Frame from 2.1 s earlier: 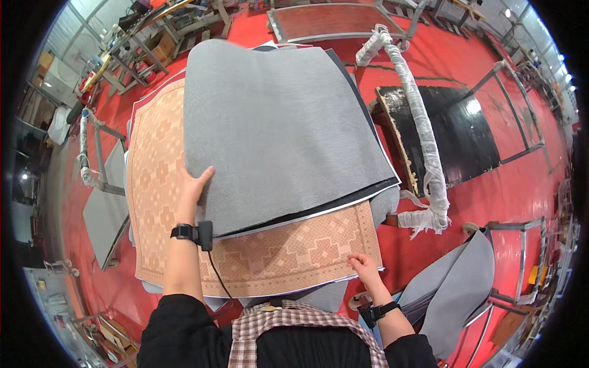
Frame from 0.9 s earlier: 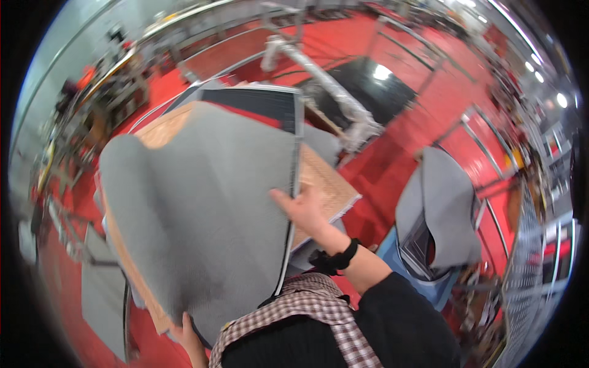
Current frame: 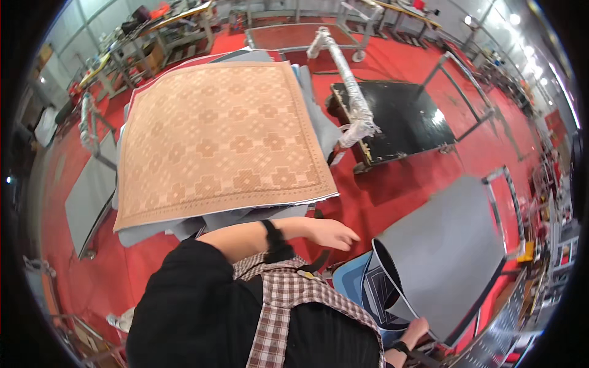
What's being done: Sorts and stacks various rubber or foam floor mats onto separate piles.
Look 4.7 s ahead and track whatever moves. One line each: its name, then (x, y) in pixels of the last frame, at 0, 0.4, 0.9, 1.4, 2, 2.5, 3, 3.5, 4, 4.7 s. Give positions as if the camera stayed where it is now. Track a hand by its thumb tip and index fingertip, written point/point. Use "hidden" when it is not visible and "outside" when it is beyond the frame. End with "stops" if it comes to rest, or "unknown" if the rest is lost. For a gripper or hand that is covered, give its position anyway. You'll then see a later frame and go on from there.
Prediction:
bundle of dark mats with grey backing: (444, 258) (402, 235) stops
tan patterned mat with grey backing: (219, 138) (219, 138) (134, 147) (131, 134) (125, 130) (126, 134) (123, 154) (137, 149) (167, 144) (166, 153)
left hand: (347, 248)/(356, 239) (160, 226)/(161, 224) (143, 235)/(147, 237) (135, 235)/(139, 236) (140, 230)/(143, 230) (138, 230)/(142, 225) (115, 236)/(124, 231) (108, 222)/(107, 212) (124, 210)/(126, 204) (132, 234)/(134, 227)
right hand: (425, 315)/(427, 314) (307, 214)/(305, 215) (292, 182)/(293, 184) (295, 205)/(297, 202) (227, 135)/(235, 132) (131, 208)/(130, 200) (161, 160)/(185, 152) (179, 143)/(188, 137) (208, 166)/(222, 158) (227, 181)/(231, 170)

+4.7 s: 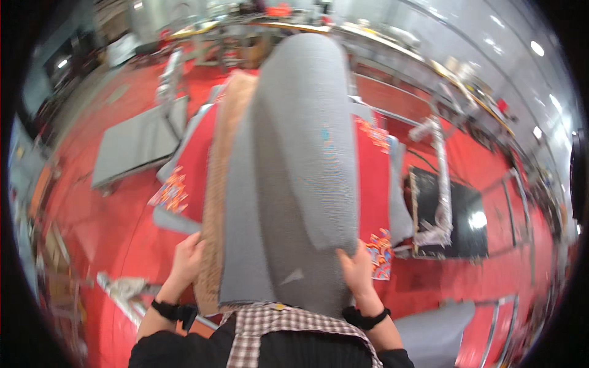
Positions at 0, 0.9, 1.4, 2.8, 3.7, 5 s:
tan patterned mat with grey backing: (285, 184) (154, 171) (117, 175) (140, 141) stops
red mat with colourful floral corners: (371, 184) (371, 184) (371, 184) (288, 175) (332, 184) (328, 191)
left hand: (205, 242)/(209, 235) (109, 257)/(108, 248) (91, 245)/(91, 237) (170, 205)/(169, 210) (235, 203)/(247, 188) (295, 224)/(286, 211)
right hand: (342, 251)/(348, 241) (187, 210)/(191, 200) (133, 182)/(137, 173) (226, 260)/(232, 260) (315, 239)/(327, 240) (411, 214)/(412, 221)

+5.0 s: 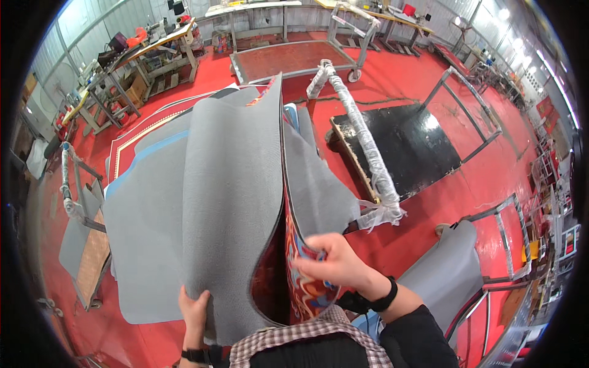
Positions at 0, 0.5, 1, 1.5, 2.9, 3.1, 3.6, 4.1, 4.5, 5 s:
red mat with colourful floral corners: (244, 212) (368, 146) (413, 150) stops
blue-edged mats with grey backing: (147, 235) (147, 235) (147, 235) (191, 227) (221, 266) (218, 303) outside outside stops
large grey-backed mat: (318, 189) (318, 189) (318, 189) (318, 189) (318, 189) (318, 189) (318, 189) (318, 189) (318, 189) (229, 210)
left hand: (208, 291)/(196, 280) (353, 221)/(336, 201) (325, 237)/(318, 218) (181, 321)/(182, 319) outside outside unknown
right hand: (301, 261)/(310, 266) (504, 229)/(504, 214) (448, 196)/(449, 192) (290, 218)/(293, 207) (337, 221)/(331, 214) (348, 240)/(341, 233) outside outside (291, 276)/(292, 276) (331, 284)/(330, 284)

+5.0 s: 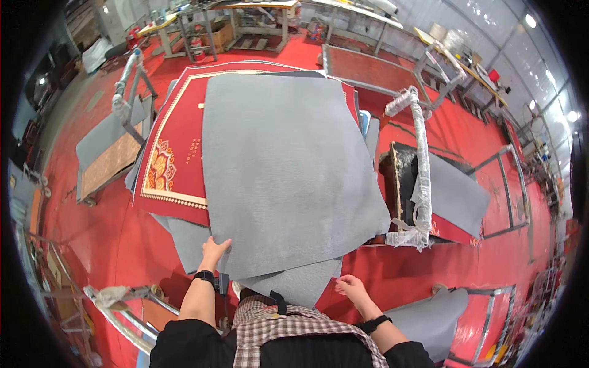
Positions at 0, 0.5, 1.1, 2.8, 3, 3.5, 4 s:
large grey-backed mat: (285, 170) (274, 181) (271, 214) (434, 351) (432, 364) (409, 356) (409, 356)
red mat with gold characters and border: (179, 143) (179, 143) (179, 143) (179, 143) (179, 143) (179, 143) (256, 163)
left hand: (228, 242)/(210, 236) (235, 232)/(234, 233) (168, 199)/(180, 209) (491, 257)/(500, 241) (397, 356)/(403, 349) (176, 236)/(178, 232) (153, 242)/(156, 241)
right hand: (337, 281)/(336, 281) (295, 257)/(273, 262) (316, 324)/(322, 320) outside outside (339, 305)/(336, 302) (303, 234)/(306, 236)

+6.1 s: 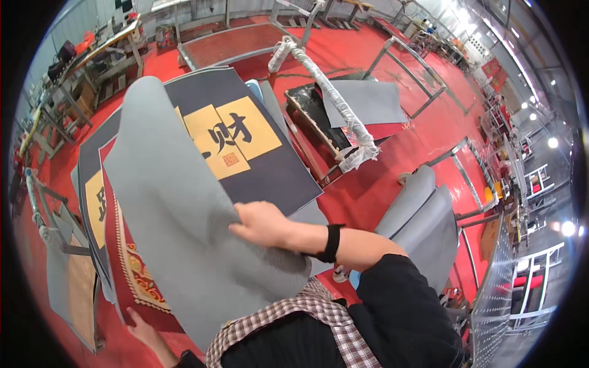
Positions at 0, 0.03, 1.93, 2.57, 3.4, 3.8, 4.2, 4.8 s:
red mat with gold characters and border: (184, 230) (187, 226) (364, 110) stops
dark mat with yellow calligraphy panels: (230, 138) (230, 138) (169, 181) (151, 197) (146, 209) (146, 209) (106, 226) (126, 212)
red welcome mat with dark border: hidden hidden hidden (183, 156) (236, 153) (172, 143) (140, 194) (144, 192)
left hand: (131, 309)/(129, 306) (125, 309)/(124, 305) (227, 317)/(224, 314) (172, 299)/(172, 295) (174, 329)/(174, 326) (162, 320)/(163, 316) (142, 311)/(151, 311) (111, 295)/(116, 291)
right hand: (240, 224)/(250, 214) (240, 229)/(252, 218) (298, 201)/(299, 211) (134, 240)/(137, 232) (279, 209)/(280, 205) (171, 226)/(176, 223) (173, 244)/(182, 206) (179, 214)/(187, 200)

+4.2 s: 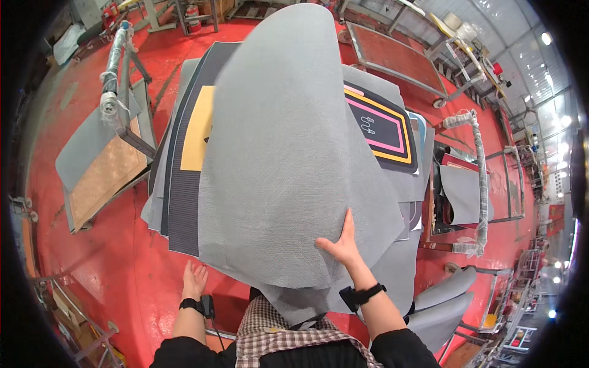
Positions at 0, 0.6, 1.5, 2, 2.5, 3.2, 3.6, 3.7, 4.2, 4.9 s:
dark mat with yellow calligraphy panels: (207, 152) (242, 154) (438, 243) (464, 330) (434, 329) stops
red welcome mat with dark border: (281, 152) (292, 155) (453, 223) (467, 344) (430, 346) stops
grey-backed mat with red face: (377, 207) (377, 207) (377, 207) (377, 207) (377, 207) (330, 217) (333, 217) (325, 223) (382, 228) (510, 235)
left hand: (188, 260)/(195, 261) (170, 236)/(176, 231) (359, 363)/(359, 350) (443, 356)/(442, 351) (327, 290)/(320, 279) (276, 290)/(269, 290) (296, 297)/(289, 289) (310, 309)/(304, 298) (241, 240)/(254, 236) (537, 176)/(529, 154)
right hand: (319, 242)/(350, 211) (346, 218)/(356, 207) (462, 367)/(470, 358) outside (416, 322)/(418, 318) (354, 268)/(350, 267) (362, 262)/(358, 260) (370, 262)/(362, 259) (431, 263)/(428, 273) (522, 294)/(524, 290)

